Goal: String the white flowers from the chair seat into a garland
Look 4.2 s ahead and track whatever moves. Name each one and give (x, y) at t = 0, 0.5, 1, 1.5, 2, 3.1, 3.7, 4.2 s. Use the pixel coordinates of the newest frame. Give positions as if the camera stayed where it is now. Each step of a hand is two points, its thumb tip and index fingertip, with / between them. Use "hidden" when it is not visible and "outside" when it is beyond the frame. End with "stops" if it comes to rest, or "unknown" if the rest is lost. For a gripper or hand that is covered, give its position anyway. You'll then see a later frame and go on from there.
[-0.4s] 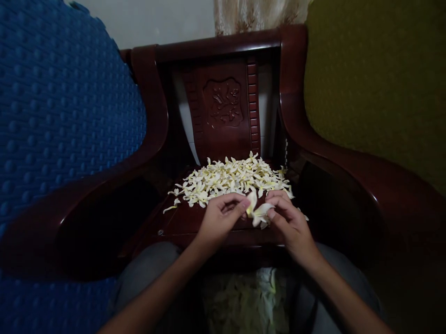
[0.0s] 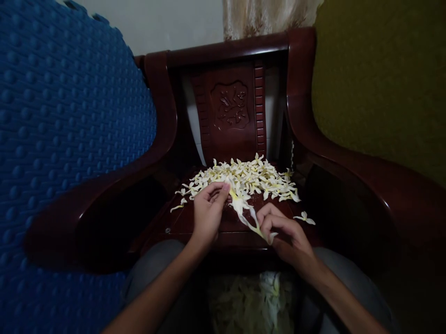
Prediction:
white flower with yellow center: (238, 200) (238, 197) (254, 220) (260, 230) (262, 229) (256, 225) (228, 202) (259, 232)
left hand: (235, 187)/(232, 189) (234, 188)/(229, 188) (262, 212)/(256, 210) (272, 232)/(264, 227) (270, 221)/(272, 230) (266, 218)/(265, 214) (230, 187)/(228, 188) (271, 224)/(265, 220)
right hand: (268, 237)/(272, 244) (255, 279)/(255, 279) (270, 214)/(277, 222) (262, 221)/(265, 220) (269, 213)/(270, 215) (266, 217)/(267, 221) (250, 276)/(250, 275) (269, 218)/(267, 216)

